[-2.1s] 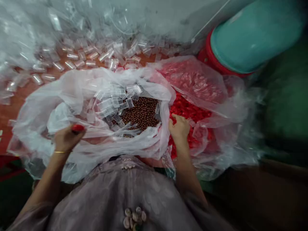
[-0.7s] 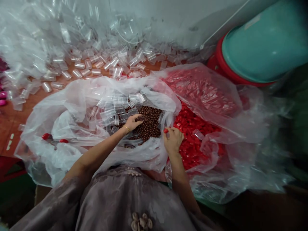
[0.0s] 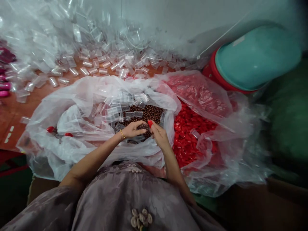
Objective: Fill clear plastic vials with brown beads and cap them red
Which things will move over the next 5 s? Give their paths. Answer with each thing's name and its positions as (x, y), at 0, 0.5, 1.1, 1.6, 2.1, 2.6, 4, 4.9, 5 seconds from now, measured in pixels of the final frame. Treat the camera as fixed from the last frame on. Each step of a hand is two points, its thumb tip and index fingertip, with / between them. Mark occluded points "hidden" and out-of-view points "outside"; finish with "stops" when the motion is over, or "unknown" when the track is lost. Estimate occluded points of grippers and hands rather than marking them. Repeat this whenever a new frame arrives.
clear plastic vial: (143, 127) (145, 132) (143, 141) (54, 128) (51, 128) stops
red plastic cap: (150, 123) (151, 130) (146, 145) (55, 124) (51, 123) stops
clear plastic vial: hidden hidden hidden hidden (140, 113) (136, 118) (147, 122) (145, 131) (146, 133)
red plastic cap: hidden hidden hidden hidden hidden hidden (177, 127) (150, 130) (151, 130)
left hand: (148, 131)/(147, 128) (152, 137)/(149, 135) (145, 148)/(143, 145) (75, 124)/(70, 125) (137, 119)/(138, 115) (139, 119)/(136, 118) (150, 126)/(148, 121) (152, 137)/(148, 134) (153, 139)/(148, 135)
right hand: (152, 126)/(148, 121) (152, 132)/(148, 128) (149, 125)/(141, 121) (177, 129)/(179, 127) (183, 129)/(187, 130) (189, 130)/(194, 128) (175, 129)/(172, 125) (152, 133)/(149, 125) (153, 134)/(149, 126)

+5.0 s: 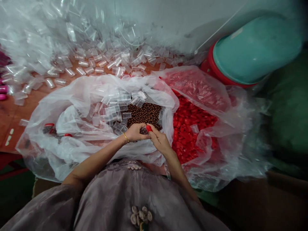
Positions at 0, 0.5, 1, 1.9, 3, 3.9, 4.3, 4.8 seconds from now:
clear plastic vial: (143, 131) (146, 134) (149, 138) (145, 134) (148, 142) (50, 129) (48, 128) (48, 128)
red plastic cap: (149, 128) (151, 132) (152, 134) (148, 132) (151, 143) (52, 126) stops
red plastic cap: hidden hidden hidden hidden hidden hidden (183, 128) (164, 122)
left hand: (151, 137)/(145, 134) (152, 140)/(148, 138) (150, 142)/(147, 141) (150, 138)/(149, 136) (148, 145)/(147, 142) (60, 130)/(53, 131) (126, 118)/(126, 114) (133, 116)/(137, 116)
right hand: (150, 132)/(146, 124) (152, 135)/(147, 129) (160, 123)/(149, 129) (151, 135)/(146, 127) (153, 123)/(148, 118) (179, 122)/(181, 121) (180, 128)/(182, 126) (162, 126)/(163, 121)

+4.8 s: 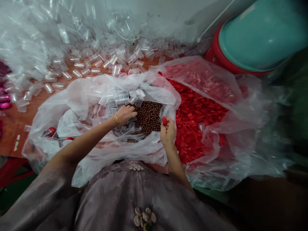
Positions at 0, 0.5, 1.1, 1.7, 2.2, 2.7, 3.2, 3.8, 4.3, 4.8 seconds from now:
clear plastic vial: hidden (133, 117) (143, 112) (145, 120) (146, 126) (147, 128) (149, 131) (149, 138) (125, 134) (93, 137)
red plastic cap: (165, 121) (161, 123) (160, 119) (153, 116) (157, 120) (153, 125) (153, 128) (152, 137) (128, 132) (96, 134)
left hand: (132, 116)/(136, 115) (134, 119)/(130, 119) (144, 113)/(144, 112) (147, 124)/(148, 121) (152, 130)/(150, 128) (152, 134)/(149, 131) (155, 137)/(152, 135) (156, 144)/(151, 142) (130, 136)/(127, 135) unknown
right hand: (163, 125)/(164, 119) (159, 127)/(160, 120) (160, 123)/(157, 119) (154, 118)/(151, 114) (157, 123)/(153, 119) (156, 125)/(152, 122) (154, 130)/(150, 124) (157, 118)/(146, 114) (166, 118)/(155, 113) (175, 116)/(179, 113)

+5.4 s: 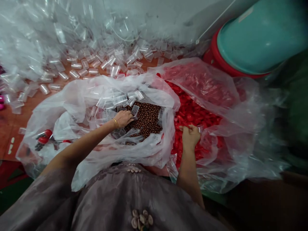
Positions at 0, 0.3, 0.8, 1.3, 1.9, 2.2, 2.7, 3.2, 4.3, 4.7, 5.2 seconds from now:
clear plastic vial: hidden (136, 117) (143, 112) (140, 121) (141, 130) (141, 130) (144, 134) (144, 138) (143, 132) (142, 131) (141, 133)
red plastic cap: hidden hidden hidden (161, 125) (151, 125) (154, 128) (146, 125) (144, 129) (147, 129) (148, 129) (144, 126)
left hand: (133, 120)/(132, 119) (138, 118)/(136, 121) (145, 116)/(144, 112) (143, 125)/(144, 120) (146, 135)/(147, 130) (144, 135)/(144, 132) (149, 137)/(148, 137) (151, 144)/(148, 138) (148, 132)/(145, 135) (149, 131)/(146, 135) (144, 132)/(144, 131)
right hand: (184, 127)/(185, 125) (183, 129)/(184, 127) (173, 129)/(174, 126) (163, 128)/(160, 126) (155, 125)/(158, 123) (158, 125)/(157, 120) (152, 129)/(145, 125) (149, 136)/(143, 126) (139, 139)/(146, 124) (139, 139)/(147, 125) (137, 136)/(144, 125)

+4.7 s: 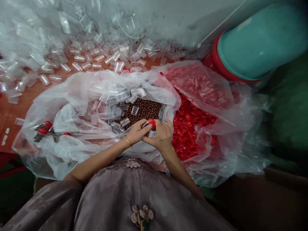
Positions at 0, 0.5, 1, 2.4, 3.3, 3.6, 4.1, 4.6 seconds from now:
clear plastic vial: (146, 126) (144, 128) (143, 130) (141, 131) (142, 133) (144, 131) (140, 130) (142, 128)
red plastic cap: (152, 124) (147, 121) (147, 126) (144, 125) (144, 127) (146, 124) (144, 126) (145, 123)
left hand: (153, 126)/(149, 130) (148, 127)/(146, 126) (149, 130)/(147, 127) (142, 120)/(141, 129) (144, 122)/(142, 129) (145, 121)/(147, 122) (148, 131)/(147, 125) (149, 128)/(149, 120)
right hand: (142, 133)/(150, 120) (140, 131)/(147, 120) (142, 132)/(147, 128) (135, 135)/(143, 120) (135, 137)/(144, 130) (137, 135)/(145, 128) (137, 138)/(144, 128) (137, 134)/(144, 124)

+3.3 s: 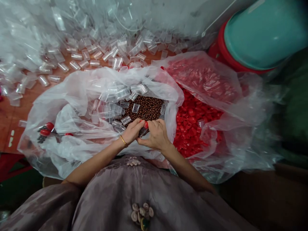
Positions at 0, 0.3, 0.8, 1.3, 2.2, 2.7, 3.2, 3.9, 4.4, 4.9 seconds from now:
clear plastic vial: (143, 131) (145, 129) (142, 128) (143, 126) (138, 131) (138, 133) (142, 136) (103, 134) (79, 132) (51, 126)
red plastic cap: (146, 125) (147, 122) (145, 124) (146, 121) (141, 128) (141, 128) (146, 133) (105, 130) (80, 128) hidden
left hand: (145, 120)/(143, 127) (146, 119)/(148, 120) (149, 130)/(149, 122) (151, 126)/(150, 118) (141, 128)/(142, 124) (140, 126)/(142, 123) (141, 141)/(147, 139) (146, 166)/(146, 164) (88, 129)/(86, 130) (58, 126)/(49, 118)
right hand: (137, 136)/(145, 129) (139, 133)/(146, 126) (138, 137)/(146, 126) (138, 133)/(146, 122) (146, 131)/(144, 127) (133, 139)/(139, 122) (161, 113)/(144, 117) (135, 143)/(131, 139) (139, 123)/(131, 120) (191, 119)/(194, 116)

